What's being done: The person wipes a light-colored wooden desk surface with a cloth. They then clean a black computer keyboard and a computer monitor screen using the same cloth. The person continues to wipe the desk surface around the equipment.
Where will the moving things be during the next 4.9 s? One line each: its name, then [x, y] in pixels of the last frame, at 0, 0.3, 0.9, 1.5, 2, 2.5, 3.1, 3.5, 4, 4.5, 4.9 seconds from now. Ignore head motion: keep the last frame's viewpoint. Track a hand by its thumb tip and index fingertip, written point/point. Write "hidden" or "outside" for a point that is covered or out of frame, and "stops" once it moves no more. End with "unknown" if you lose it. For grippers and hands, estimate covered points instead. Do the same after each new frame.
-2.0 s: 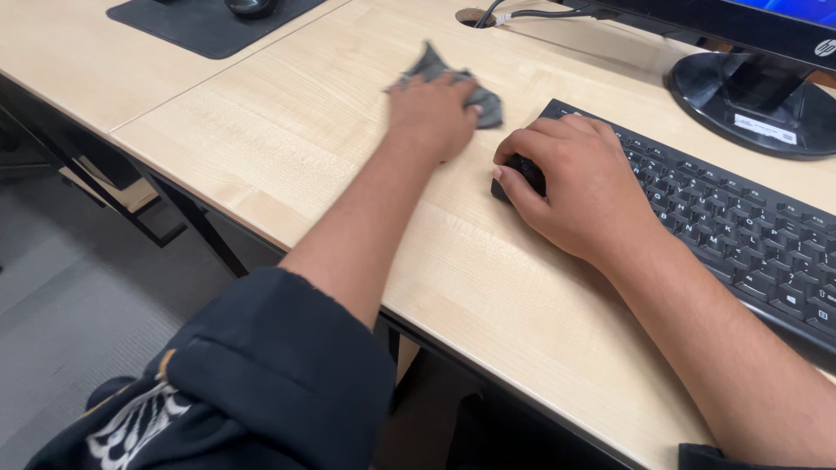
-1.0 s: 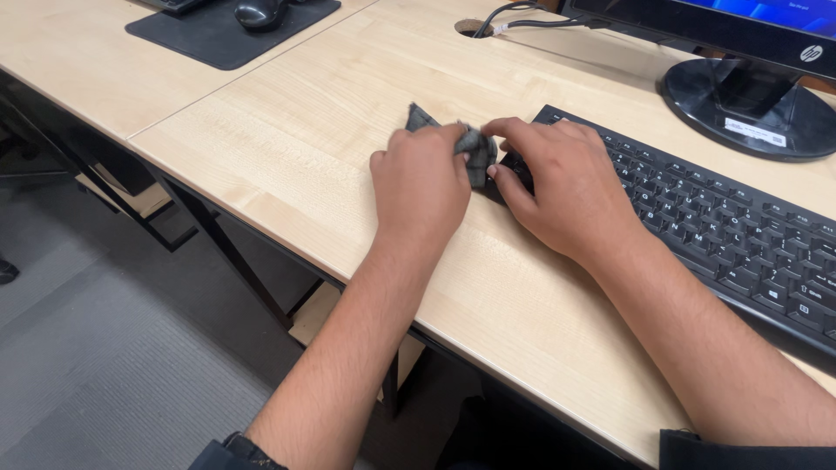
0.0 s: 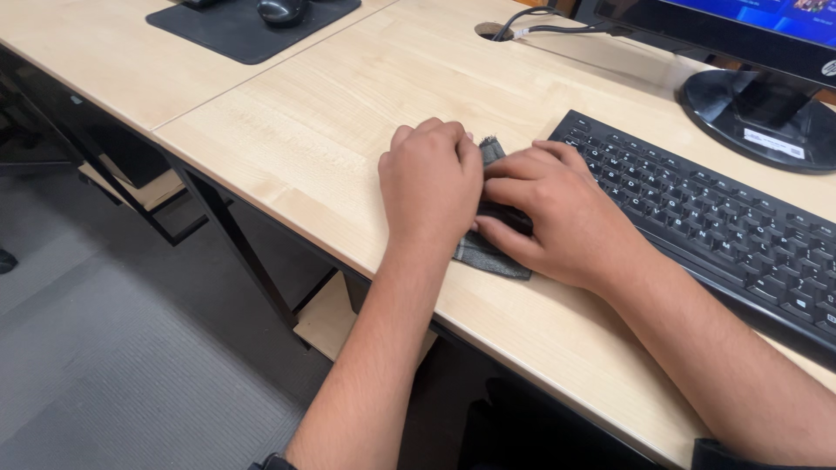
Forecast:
gray plaid cloth: [491, 215] [488, 212] [464, 142] [494, 238] [480, 191] [479, 221] [557, 291] [596, 300] [606, 301] [647, 210] [618, 185]
left hand: [463, 135]/[463, 150] [443, 118]/[445, 127] [432, 108]/[421, 89] [428, 107]/[422, 99] [449, 112]/[435, 97] [441, 108]/[435, 94] [502, 141]/[495, 123] [564, 165]/[548, 137] [557, 166]/[539, 138] [559, 170]/[538, 138] [563, 170]/[537, 137]
right hand: [483, 224]/[477, 200] [482, 235]/[469, 207] [443, 171]/[423, 152] [501, 256]/[474, 221] [485, 212]/[470, 195] [487, 235]/[461, 210] [576, 303]/[535, 260] [618, 309]/[585, 265] [619, 291]/[590, 240] [638, 229]/[625, 187] [609, 203]/[584, 160]

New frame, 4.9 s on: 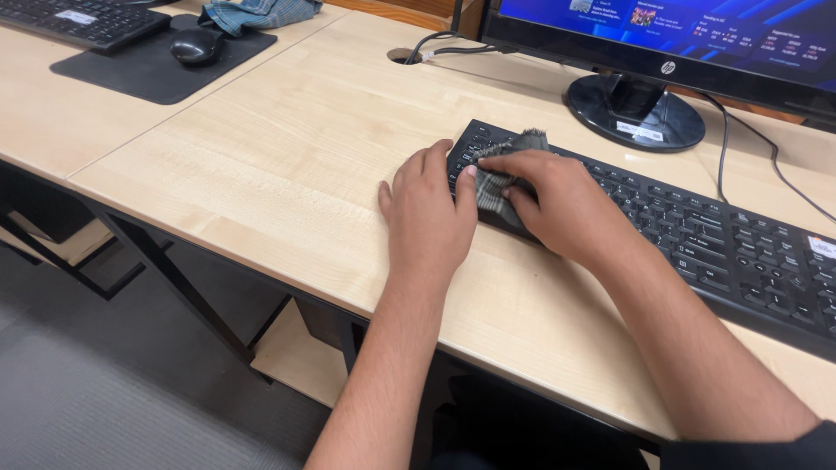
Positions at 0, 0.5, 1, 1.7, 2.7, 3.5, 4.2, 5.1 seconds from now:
gray plaid cloth: [512, 178] [538, 175] [513, 168] [502, 175] [507, 226] [531, 192] [559, 183] [560, 181]
left hand: [467, 171]/[444, 144] [470, 174]/[447, 145] [482, 182]/[456, 145] stops
right hand: [508, 194]/[482, 160] [541, 188]/[527, 157] [514, 186]/[499, 156] [500, 194]/[483, 164] [507, 221]/[493, 190] [543, 194]/[530, 169] [564, 182]/[567, 160] [564, 181]/[568, 160]

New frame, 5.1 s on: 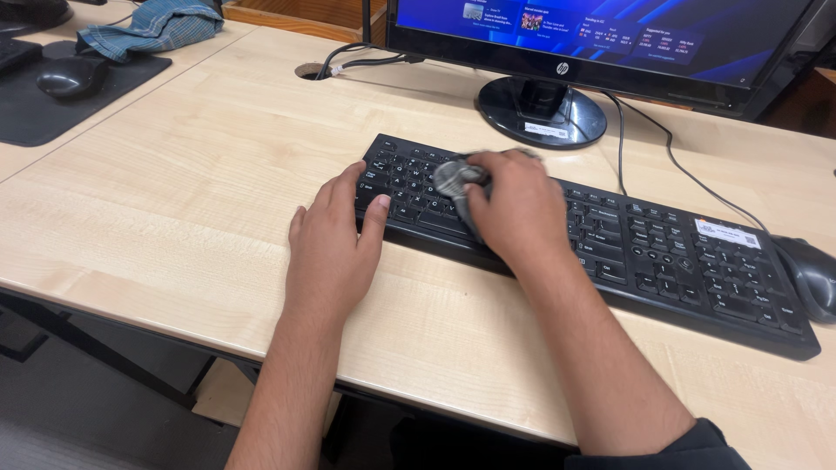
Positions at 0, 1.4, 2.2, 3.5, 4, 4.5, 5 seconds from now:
gray plaid cloth: [468, 187] [454, 171] [512, 174] [499, 307] [750, 347] [625, 232] [664, 215]
left hand: [380, 198]/[357, 170] [443, 146]/[410, 124] [437, 185]/[420, 150] [461, 197]/[451, 168] [572, 231]/[554, 193] [612, 215]/[586, 179] [604, 221]/[576, 188]
right hand: [471, 187]/[474, 166] [426, 218]/[420, 194] [502, 182]/[505, 158] [498, 345]/[470, 303] [752, 335]/[728, 298] [609, 268]/[584, 236] [661, 228]/[642, 197]

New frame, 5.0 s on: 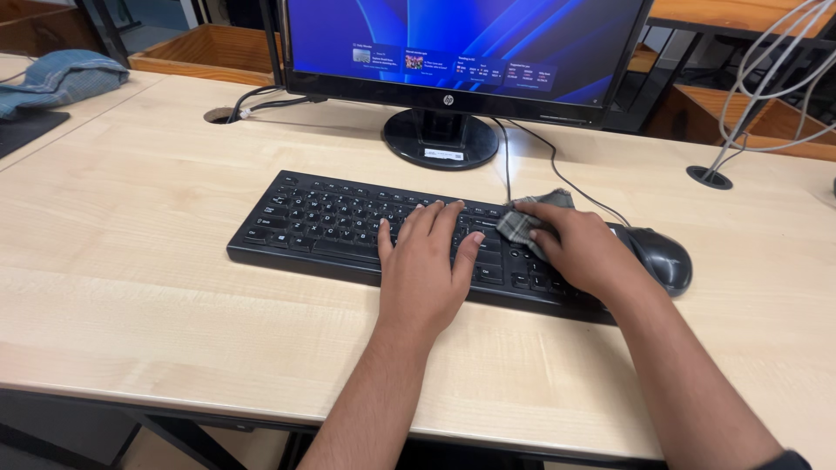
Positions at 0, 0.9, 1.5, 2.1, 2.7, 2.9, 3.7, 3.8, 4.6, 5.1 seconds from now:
gray plaid cloth: [534, 223] [584, 230] [570, 331] [670, 365] [582, 368] [616, 276] [498, 234] [500, 245] [473, 335] [368, 338]
left hand: [474, 234]/[455, 206] [475, 242]/[460, 216] [484, 251]/[471, 220] [491, 259]/[479, 226] [500, 263]/[489, 225] [497, 257]/[483, 221] [488, 252]/[469, 214] [487, 251]/[468, 214] [428, 277]/[403, 232] [310, 287]/[274, 254]
right hand: [532, 235]/[517, 208] [584, 247]/[571, 223] [575, 355]/[545, 322] [665, 371]/[649, 343] [587, 379]/[550, 335] [629, 280]/[613, 234] [498, 256]/[481, 235] [499, 267]/[484, 244] [474, 333]/[449, 301] [365, 348]/[347, 321]

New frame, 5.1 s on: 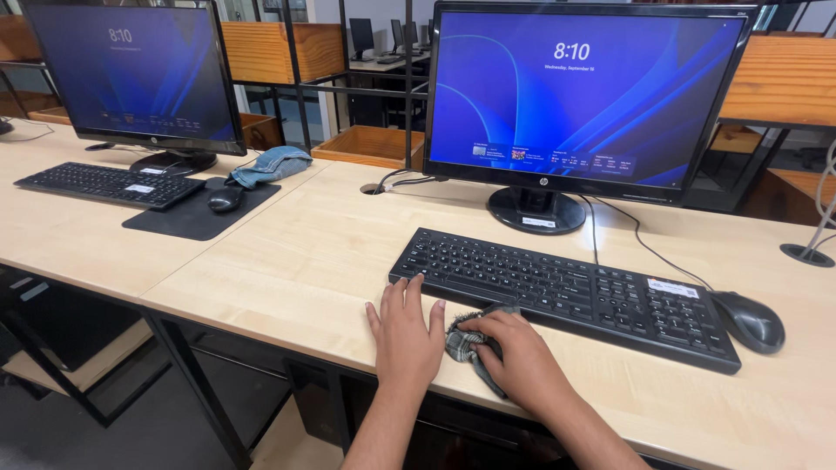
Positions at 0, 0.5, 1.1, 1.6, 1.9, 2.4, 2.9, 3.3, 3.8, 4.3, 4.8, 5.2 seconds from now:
gray plaid cloth: [479, 343] [456, 329] [442, 254] [642, 57] [662, 27] [529, 109] [520, 165] [551, 203] [512, 200] [512, 222] [513, 213] [564, 221]
left hand: [439, 302]/[414, 277] [372, 269]/[348, 253] [339, 245]/[322, 241] [472, 144]/[448, 121] [494, 160]/[474, 134] [490, 178]/[479, 147] [490, 182]/[471, 148] [499, 186]/[482, 151] [500, 188]/[486, 152] [496, 194]/[486, 159] [500, 193]/[489, 159] [504, 195]/[496, 160]
right hand: [477, 350]/[464, 329] [454, 336]/[439, 312] [441, 246]/[434, 229] [654, 55]/[669, 19] [671, 27]/[675, 14] [531, 119]/[524, 100] [522, 175]/[510, 161] [557, 206]/[543, 193] [503, 207]/[507, 212] [517, 214]/[515, 216] [513, 211]/[510, 203] [580, 225]/[584, 231]

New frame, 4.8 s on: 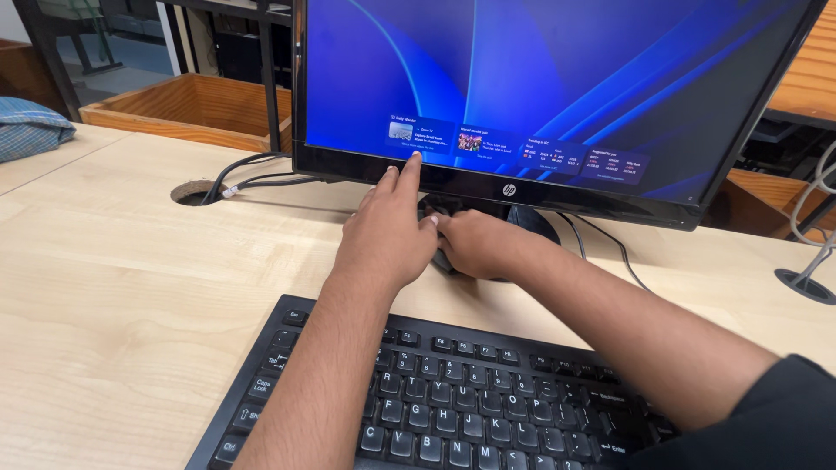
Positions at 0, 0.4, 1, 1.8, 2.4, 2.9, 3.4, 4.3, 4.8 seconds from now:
gray plaid cloth: [443, 240] [512, 249] [474, 260] [442, 250] [502, 245] [505, 180] [353, 152] [639, 201] [605, 151]
left hand: [430, 219]/[409, 155] [438, 224]/[422, 159] [431, 226]/[422, 161] [409, 238]/[400, 183] [421, 214]/[407, 152] [412, 202]/[399, 134] [327, 177]/[299, 107] [485, 225]/[498, 150] [536, 210]/[554, 113]
right hand: [444, 240]/[437, 223] [537, 258]/[538, 263] [493, 273]/[490, 245] [460, 246]/[421, 228] [528, 240]/[475, 213] [536, 189]/[501, 154] [363, 179]/[330, 156] [670, 218]/[644, 175] [635, 163]/[603, 113]

